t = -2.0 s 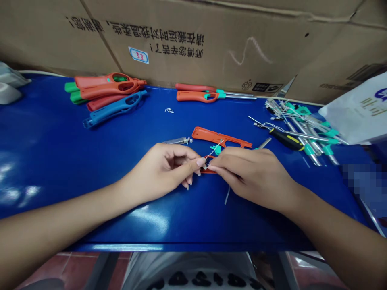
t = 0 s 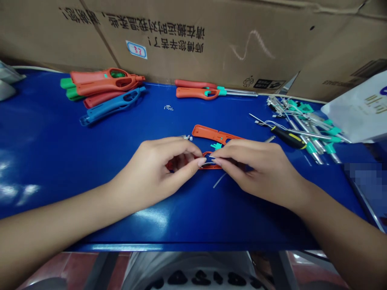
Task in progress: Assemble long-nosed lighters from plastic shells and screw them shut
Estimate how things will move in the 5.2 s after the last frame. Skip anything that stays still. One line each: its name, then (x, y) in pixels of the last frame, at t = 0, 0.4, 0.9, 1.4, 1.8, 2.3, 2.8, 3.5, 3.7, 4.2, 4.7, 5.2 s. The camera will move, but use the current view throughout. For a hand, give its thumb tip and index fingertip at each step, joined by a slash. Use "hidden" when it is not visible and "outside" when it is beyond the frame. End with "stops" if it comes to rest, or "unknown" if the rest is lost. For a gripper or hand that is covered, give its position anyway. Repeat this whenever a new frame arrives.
black piezo igniter with white wire: (204, 163) (200, 165) (202, 167) (204, 167) (205, 166) (205, 156) (207, 152) (206, 152) (207, 152) (207, 154) (203, 158) (200, 153)
orange lighter shell half: (203, 163) (203, 162) (203, 163) (193, 165) stops
metal nozzle tube with teal collar: (268, 141) (269, 142) (268, 143) (267, 145) (271, 145) (276, 143) (274, 139) (276, 139) (276, 139) (274, 139) (272, 141) (250, 156)
left hand: (204, 163)/(203, 164) (197, 168)/(199, 166) (199, 169)/(201, 170) (187, 145)/(194, 138) (192, 144)/(193, 144) (202, 147)/(199, 148) (203, 158)/(201, 153) (203, 156)/(203, 149) (203, 157)/(203, 147) (204, 159)/(202, 151) (205, 167)/(210, 152) (198, 158)/(203, 153)
right hand: (219, 161)/(212, 164) (218, 164)/(214, 165) (211, 169)/(207, 161) (207, 171)/(207, 168) (208, 169)/(211, 169) (212, 158)/(213, 158) (213, 154)/(214, 152) (215, 153)/(214, 153) (215, 153)/(215, 154) (215, 156)/(215, 158) (212, 158)/(212, 159) (218, 154)/(215, 139)

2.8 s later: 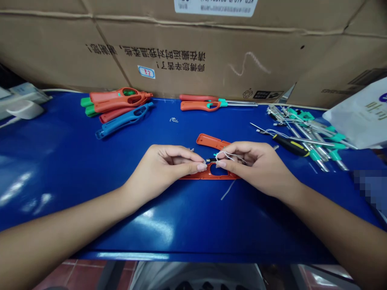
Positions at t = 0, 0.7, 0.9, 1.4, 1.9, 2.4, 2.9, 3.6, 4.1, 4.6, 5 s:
black piezo igniter with white wire: (210, 161) (210, 161) (210, 161) (210, 163) (207, 167) (204, 163) (203, 164) (207, 170) (208, 175) (208, 177) (209, 179)
metal nozzle tube with teal collar: (274, 148) (275, 149) (275, 149) (273, 149) (271, 150) (252, 165) (249, 163) (265, 150) (262, 151) stops
left hand: (207, 167)/(205, 162) (207, 166)/(206, 159) (207, 166)/(206, 157) (208, 168)/(206, 161) (209, 176)/(213, 161) (202, 167)/(206, 162) (203, 168)/(206, 165) (206, 176)/(209, 171) (211, 181)/(214, 178) (209, 182)/(212, 180) (209, 184)/(212, 181)
right hand: (216, 163)/(217, 161) (218, 163)/(217, 163) (218, 162)/(219, 163) (218, 165)/(218, 167) (216, 167)/(216, 168) (221, 164)/(218, 149) (230, 156)/(230, 161) (227, 172)/(218, 169) (226, 172)/(230, 183) (224, 175)/(236, 187) (224, 178)/(237, 189)

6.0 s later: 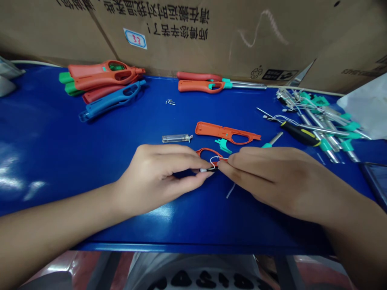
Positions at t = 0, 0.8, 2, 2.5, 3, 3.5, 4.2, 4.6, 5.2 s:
left hand: (208, 174)/(211, 171) (208, 177)/(208, 172) (208, 180)/(210, 176) (207, 180)/(211, 176) (207, 180)/(209, 178) (207, 181)/(209, 179) (206, 179)/(207, 178) (206, 180)/(207, 180) (209, 180)/(209, 177)
right hand: (229, 170)/(230, 182) (236, 178)/(224, 178) (242, 181)/(228, 183) (240, 179)/(227, 182) (238, 181)/(226, 185) (237, 182)/(225, 184) (236, 184)/(224, 184) (235, 184)/(223, 184) (233, 170)/(229, 176)

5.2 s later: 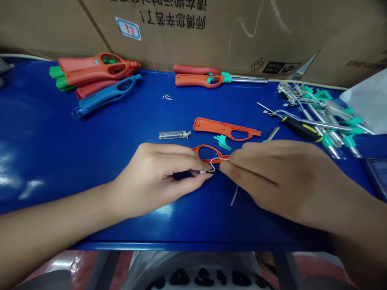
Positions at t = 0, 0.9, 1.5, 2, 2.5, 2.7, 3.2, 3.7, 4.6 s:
black piezo igniter with white wire: (207, 172) (212, 168) (211, 167) (214, 162) (214, 164) (215, 165) (215, 165) (216, 166) (214, 170)
left hand: (209, 177)/(209, 174) (213, 174)/(213, 170) (210, 172)/(213, 170) (208, 168)/(215, 162) (208, 170)/(217, 164) (209, 171)/(217, 166) (213, 170)/(218, 164) (212, 170)/(219, 163) (215, 174)/(216, 169)
right hand: (234, 167)/(229, 174) (241, 168)/(234, 175) (235, 163)/(241, 178) (242, 161)/(232, 166) (238, 158)/(240, 171) (236, 158)/(241, 170) (238, 165)/(238, 177) (239, 162)/(237, 174) (241, 165)/(242, 175)

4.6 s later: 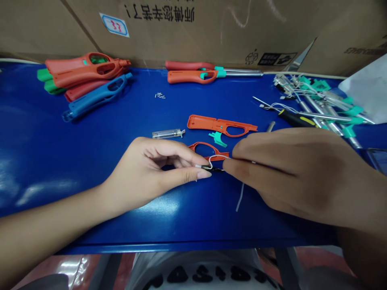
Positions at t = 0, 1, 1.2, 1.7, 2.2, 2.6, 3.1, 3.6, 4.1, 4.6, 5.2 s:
black piezo igniter with white wire: (208, 168) (207, 166) (206, 167) (199, 162) (197, 157) (198, 155) (199, 155) (199, 156) (202, 155) (204, 158) (203, 158)
metal nozzle tube with teal collar: (270, 127) (271, 125) (270, 127) (261, 140) (260, 138) (260, 138) (260, 137) (262, 135) (267, 129) (272, 125) (273, 124)
left hand: (209, 173)/(210, 168) (208, 171)/(210, 166) (207, 173)/(208, 169) (200, 168)/(207, 168) (198, 163)/(202, 164) (198, 163)/(198, 161) (199, 162)/(197, 160) (200, 165)/(198, 163) (199, 162)/(201, 163) stops
right hand: (235, 162)/(237, 173) (234, 155)/(240, 174) (232, 163)/(233, 175) (221, 167)/(226, 176) (212, 164)/(221, 173) (211, 162)/(220, 171) (210, 162)/(219, 171) (210, 161)/(217, 174) (208, 159)/(214, 164) (212, 160)/(218, 166) (212, 160)/(216, 164)

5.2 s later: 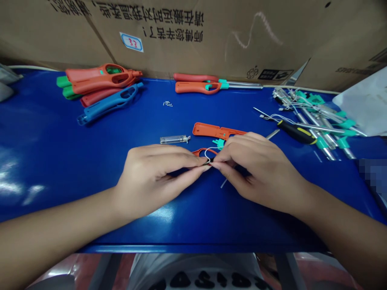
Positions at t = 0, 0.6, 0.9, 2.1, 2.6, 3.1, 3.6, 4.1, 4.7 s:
metal nozzle tube with teal collar: (272, 135) (278, 130) (276, 131) (269, 130) (269, 129) (268, 129) (267, 130) (263, 135) (256, 143)
left hand: (206, 169)/(209, 168) (205, 160)/(207, 159) (203, 160)/(207, 159) (204, 168)/(206, 166) (206, 168)/(208, 167) (206, 171)/(210, 170) (209, 176)/(211, 169) (211, 172)/(210, 168) (205, 166)/(208, 163)
right hand: (216, 165)/(220, 169) (219, 163)/(226, 162) (224, 157)/(223, 161) (224, 163)/(218, 165) (229, 164)/(219, 167) (230, 165)/(218, 167) (226, 164)/(220, 168) (219, 170)/(217, 170) (227, 159)/(227, 164)

